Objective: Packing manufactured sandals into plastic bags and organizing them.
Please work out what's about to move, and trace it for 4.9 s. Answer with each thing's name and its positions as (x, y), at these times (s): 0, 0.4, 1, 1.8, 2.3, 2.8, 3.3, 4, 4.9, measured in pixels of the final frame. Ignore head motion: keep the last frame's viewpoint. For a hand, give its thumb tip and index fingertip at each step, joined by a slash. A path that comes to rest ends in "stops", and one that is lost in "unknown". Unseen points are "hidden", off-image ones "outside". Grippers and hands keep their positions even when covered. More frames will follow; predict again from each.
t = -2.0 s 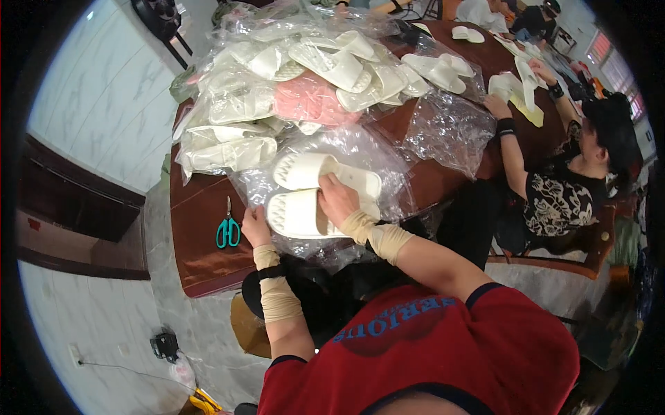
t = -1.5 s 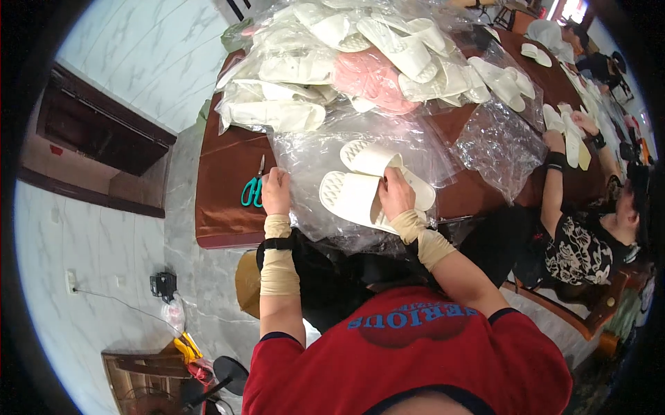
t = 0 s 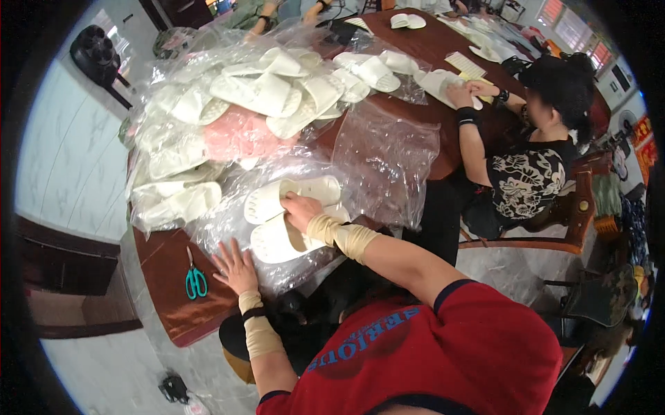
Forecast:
pair of white sandals: (293, 218) (311, 92) (353, 71) stops
clear plastic bag: (387, 161) (387, 161) (395, 150) (262, 240) (261, 240) (265, 226) (265, 226) hidden hidden
pair of white sandals: hidden hidden hidden (261, 85) (261, 85) (261, 85) (259, 88) (231, 236) (261, 236)
clear plastic bag: hidden hidden hidden (263, 82) (263, 82) (263, 82) (265, 77) (259, 215) (285, 211)
left hand: (246, 254)/(232, 240) (244, 255)/(230, 243) (244, 254)/(229, 241) (228, 261)/(216, 249) (230, 269)/(224, 266) (250, 241)/(232, 226) (255, 244)/(236, 230) stops
right hand: (288, 208)/(280, 199) (312, 75)/(301, 47) (365, 192)/(359, 169) (242, 237)/(233, 216) (262, 209)/(252, 193) (281, 196)/(274, 183) (253, 69)/(252, 56) (232, 145)/(230, 156) (321, 166)/(310, 156)

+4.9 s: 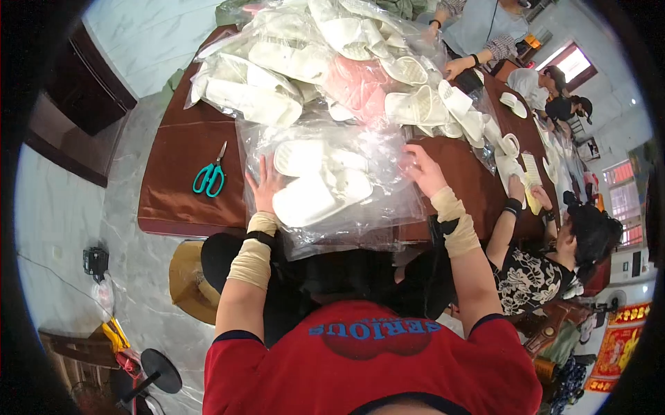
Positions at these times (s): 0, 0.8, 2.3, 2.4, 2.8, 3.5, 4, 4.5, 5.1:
pair of white sandals: (320, 181) (320, 181) (337, 177) (342, 177) (323, 180) (303, 187) (318, 185) (404, 185) (370, 195)
clear plastic bag: (338, 178) (346, 186) (324, 185) stops
left hand: (291, 187)/(283, 164) (283, 188)/(281, 170) (273, 191)/(269, 166) (276, 190)/(272, 165) (267, 188)/(263, 165) (271, 194)/(263, 168) (283, 185)/(282, 163) (286, 185)/(283, 163) (266, 185)/(267, 165)
right hand: (406, 166)/(401, 152) (429, 165)/(421, 164) (383, 179)/(379, 175) (386, 178)/(381, 172) (362, 180)/(352, 171) (318, 185)/(315, 177) (331, 194)/(323, 185) (413, 184)/(410, 179) (373, 195)/(372, 191)

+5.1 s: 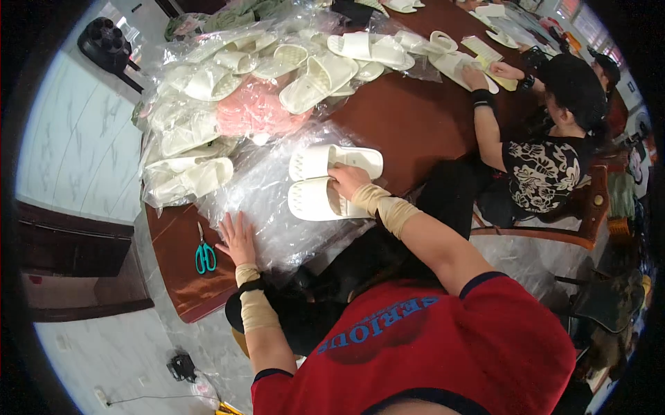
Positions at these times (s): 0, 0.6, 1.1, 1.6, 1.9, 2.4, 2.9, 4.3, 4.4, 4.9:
pair of white sandals: (366, 49) (366, 49) (366, 49) (356, 18) (355, 24) (355, 33) stops
pair of white sandals: (330, 183) (389, 128) (393, 29) (393, 29) (393, 29) (393, 29) (393, 29) (393, 29) (393, 29) hidden
clear plastic bag: (414, 62) (414, 62) (415, 68) (407, 29) (371, 52) (304, 178) (287, 200) stops
white sandal: hidden hidden hidden (384, 31) (361, 40) (352, 90) (352, 90) (369, 88) (386, 79) (227, 163)
white sandal: hidden hidden hidden (403, 55) (394, 38) (392, 77) (392, 77) (405, 65) (419, 57) (272, 114)
right hand: (332, 181)/(330, 177) (397, 123)/(393, 121) (415, 79)/(417, 77) outside outside (265, 160)/(257, 160) (328, 171)/(330, 157) (394, 95)/(398, 97) (397, 62)/(399, 61) (276, 18)/(272, 29)

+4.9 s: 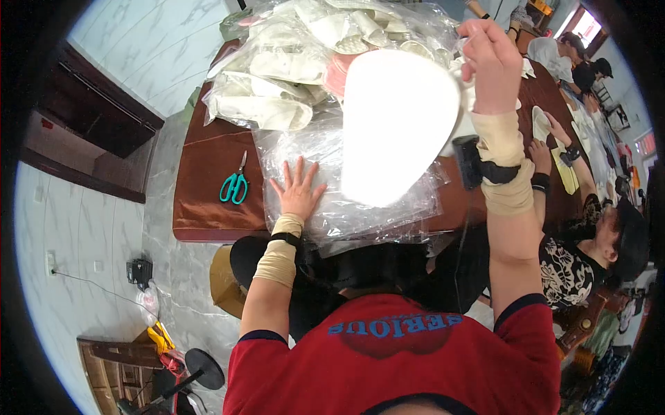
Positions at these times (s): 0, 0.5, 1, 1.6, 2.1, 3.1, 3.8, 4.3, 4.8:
teal scissors: (236, 183) (236, 183) (243, 174) (375, 198) (434, 212) (415, 189) (427, 175) (424, 183) (426, 183)
white sandal: (397, 124) (361, 199) (378, 207) stops
white sandal: (457, 114) (332, 165) (337, 172) stops
left hand: (322, 187)/(314, 165) (324, 185)/(313, 162) (251, 186)/(235, 171) (357, 205)/(371, 198) (384, 176)/(394, 167) (371, 141)/(369, 141) (290, 99)/(295, 95) (165, 278)/(167, 276) (203, 287)/(198, 285)
right hand: (471, 30)/(458, 34) (409, 165)/(404, 163) (414, 159)/(410, 157) (381, 211)/(374, 186) (429, 214)/(417, 202) (421, 172)/(390, 189) (423, 180)/(433, 163) (425, 184)/(426, 171) (399, 197)/(393, 185)

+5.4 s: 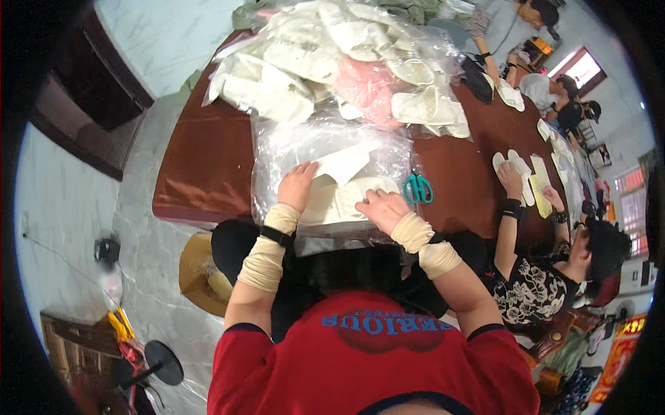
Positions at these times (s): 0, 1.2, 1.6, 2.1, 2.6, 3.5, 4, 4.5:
teal scissors: (417, 185) (420, 186) (423, 188) (429, 192) (428, 216) (396, 227) (436, 191) (444, 188)
white sandal: (351, 200) (397, 182) stops
white sandal: (341, 164) (332, 186) stops
left hand: (312, 183)/(316, 163) (359, 210)/(365, 199) (363, 209)/(363, 205) (362, 199)/(361, 195) (365, 194)/(364, 191) (364, 197)/(362, 194) (265, 187)/(267, 184) (166, 264)/(157, 261)
right hand: (373, 211)/(367, 209) (427, 195)/(428, 188) (429, 199)/(433, 190) (428, 195)/(436, 182) (426, 214)/(418, 207) (399, 220)/(380, 221) (430, 189)/(435, 181) (417, 168)/(407, 170)

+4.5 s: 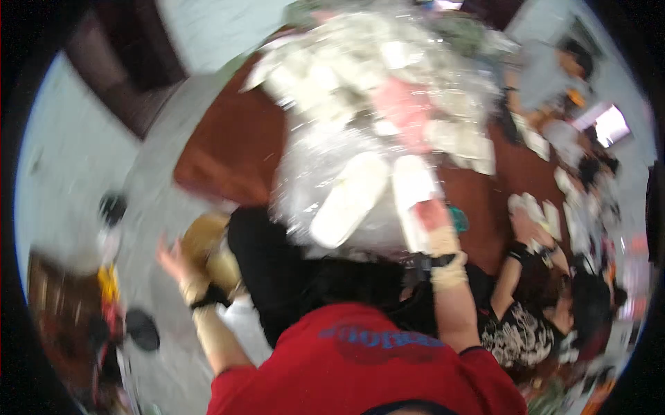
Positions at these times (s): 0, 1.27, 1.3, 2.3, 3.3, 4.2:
white sandal: (418, 199) (355, 266) (355, 265) (416, 174) (507, 177) (507, 177)
white sandal: (349, 199) (361, 189) (361, 188) (458, 165) (553, 194) (553, 194)
bagged pair of white sandals: (457, 140) (457, 140) (457, 140) (457, 140) (457, 140) (468, 124)
left hand: (170, 239)/(162, 233) (320, 226)/(312, 210) (320, 226)/(312, 211) (328, 226)/(330, 207) (315, 205)/(314, 183) (334, 194)/(332, 176)
right hand: (434, 193)/(425, 193) (345, 274)/(341, 253) (345, 273)/(342, 251) (411, 218)/(417, 199) (396, 206)/(411, 183) (504, 117)/(501, 117)

